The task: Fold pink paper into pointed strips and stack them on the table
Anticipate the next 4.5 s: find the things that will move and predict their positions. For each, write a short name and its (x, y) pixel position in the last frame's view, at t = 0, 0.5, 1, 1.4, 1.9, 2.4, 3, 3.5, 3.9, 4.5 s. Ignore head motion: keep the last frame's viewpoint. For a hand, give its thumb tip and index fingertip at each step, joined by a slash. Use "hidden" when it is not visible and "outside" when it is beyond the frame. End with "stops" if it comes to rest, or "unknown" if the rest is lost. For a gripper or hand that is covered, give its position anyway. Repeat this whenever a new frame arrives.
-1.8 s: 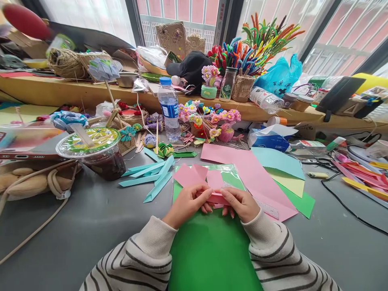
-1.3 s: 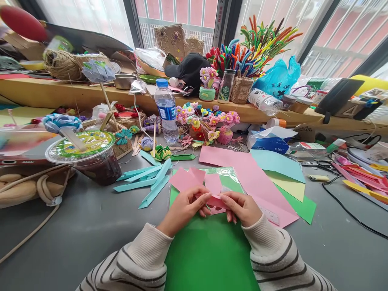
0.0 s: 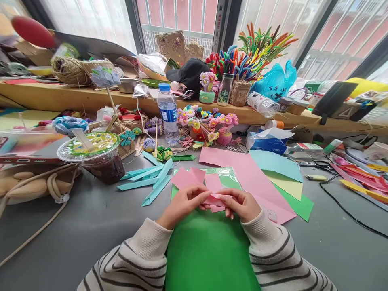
left hand: (212, 195)/(214, 196) (212, 192)/(213, 195) (209, 191)/(212, 191) (209, 191)/(210, 191) (215, 198)/(211, 204) (216, 199)/(215, 204) (211, 190)/(213, 197) (215, 198)/(215, 202) (214, 198)/(214, 202) (214, 199)/(214, 206)
right hand: (220, 196)/(215, 196) (220, 195)/(215, 195) (222, 193)/(217, 194) (222, 193)/(222, 195) (220, 200)/(220, 193) (221, 197)/(221, 197) (225, 193)/(225, 193) (221, 197)/(221, 196) (222, 197)/(221, 197) (228, 193)/(227, 196)

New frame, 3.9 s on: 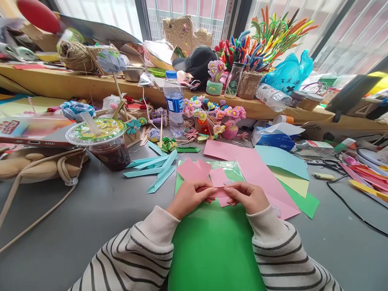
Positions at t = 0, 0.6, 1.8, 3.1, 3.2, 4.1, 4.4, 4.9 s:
narrow folded pink paper strip: (221, 192) (223, 194) (217, 187) (212, 188) (209, 186) (207, 185) (209, 187) (211, 188)
left hand: (218, 190)/(217, 194) (218, 191)/(217, 198) (214, 182)/(216, 186) (210, 180)/(214, 188) (206, 175)/(213, 187) (216, 186)/(212, 193) (215, 184)/(213, 191) (216, 186)/(217, 193)
right hand: (225, 189)/(224, 189) (231, 186)/(230, 189) (226, 187)/(221, 183) (216, 194)/(216, 201) (217, 194)/(216, 201) (217, 197)/(213, 195) (224, 194)/(219, 193) (221, 195)/(219, 199)

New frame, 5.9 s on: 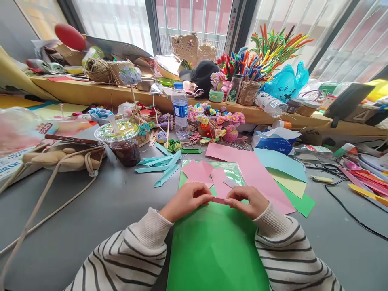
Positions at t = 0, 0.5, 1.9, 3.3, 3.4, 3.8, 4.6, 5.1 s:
narrow folded pink paper strip: (219, 200) (215, 205) (168, 164) stops
pink paper piece folded lengthwise: (197, 173) (197, 173) (197, 173) (219, 180) stops
left hand: (216, 197)/(214, 202) (210, 205)/(210, 214) (207, 205)/(208, 186) (210, 165)/(217, 165) (208, 167)/(214, 166) (209, 170)/(213, 168) (209, 174)/(214, 171) (211, 175)/(216, 172)
right hand: (225, 201)/(227, 205) (216, 204)/(222, 209) (221, 198)/(220, 199) (224, 183)/(222, 173) (222, 182)/(220, 173) (218, 180)/(218, 175) (221, 178)/(219, 173) (223, 179)/(218, 170)

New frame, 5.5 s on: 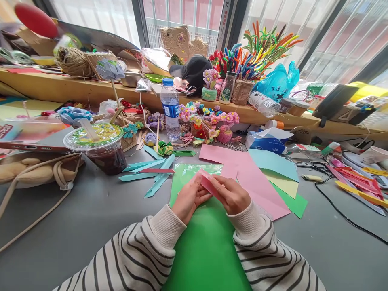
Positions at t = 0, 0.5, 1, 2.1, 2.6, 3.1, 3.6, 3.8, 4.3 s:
pink paper piece folded lengthwise: (210, 185) (207, 180) (217, 209) (219, 209) stops
left hand: (204, 175)/(212, 176) (206, 178)/(213, 180) (218, 189)/(225, 197) (220, 191)/(225, 202) (222, 194)/(225, 198) stops
right hand: (217, 189)/(208, 177) (214, 194)/(205, 182) (218, 184)/(214, 185) (221, 182)/(218, 189) stops

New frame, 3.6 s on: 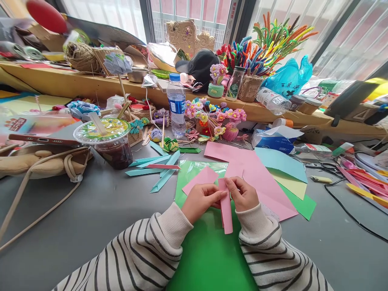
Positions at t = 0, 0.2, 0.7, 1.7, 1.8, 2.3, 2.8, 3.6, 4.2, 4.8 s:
pink paper piece folded lengthwise: (226, 206) (225, 206) (226, 206) (216, 188) stops
pointed blue paper strip: (144, 171) (144, 171) (144, 171) (144, 171) (144, 171) (144, 171) (144, 171) (144, 171) (144, 171) (136, 183)
left hand: (227, 193)/(227, 198) (228, 192)/(227, 197) (228, 193)/(228, 197) (216, 179)/(217, 182) (217, 179)/(217, 182) (213, 177)/(214, 180) (213, 177)/(213, 181) (212, 176)/(211, 181) (215, 179)/(212, 188) (160, 172)/(165, 167)
right hand: (227, 180)/(225, 187) (227, 180)/(225, 187) (227, 180)/(225, 187) (219, 183)/(219, 194) (219, 184)/(219, 195) (217, 186)/(216, 193) (217, 185)/(218, 198) (213, 189)/(215, 192) (213, 189)/(217, 196) (212, 189)/(217, 198)

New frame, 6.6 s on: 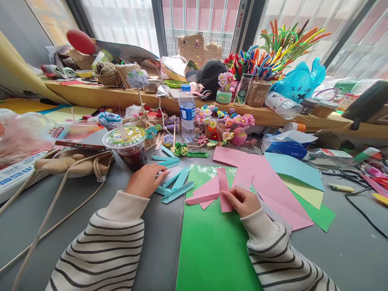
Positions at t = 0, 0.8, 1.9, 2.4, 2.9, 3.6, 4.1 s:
pink paper piece folded lengthwise: (224, 190) (225, 188) (228, 207) (230, 208) (232, 213) (228, 200) (227, 204)
left hand: (168, 171)/(168, 171) (205, 184)/(203, 174) (233, 196)/(231, 201) (233, 195)/(231, 198) (234, 196)/(232, 200) (228, 189)/(226, 191) (225, 186)/(224, 189)
right hand: (223, 192)/(227, 201) (225, 192)/(227, 200) (234, 185)/(234, 194) (234, 185)/(237, 198) (232, 187)/(234, 192) (230, 187)/(229, 193) (227, 189)/(225, 194)

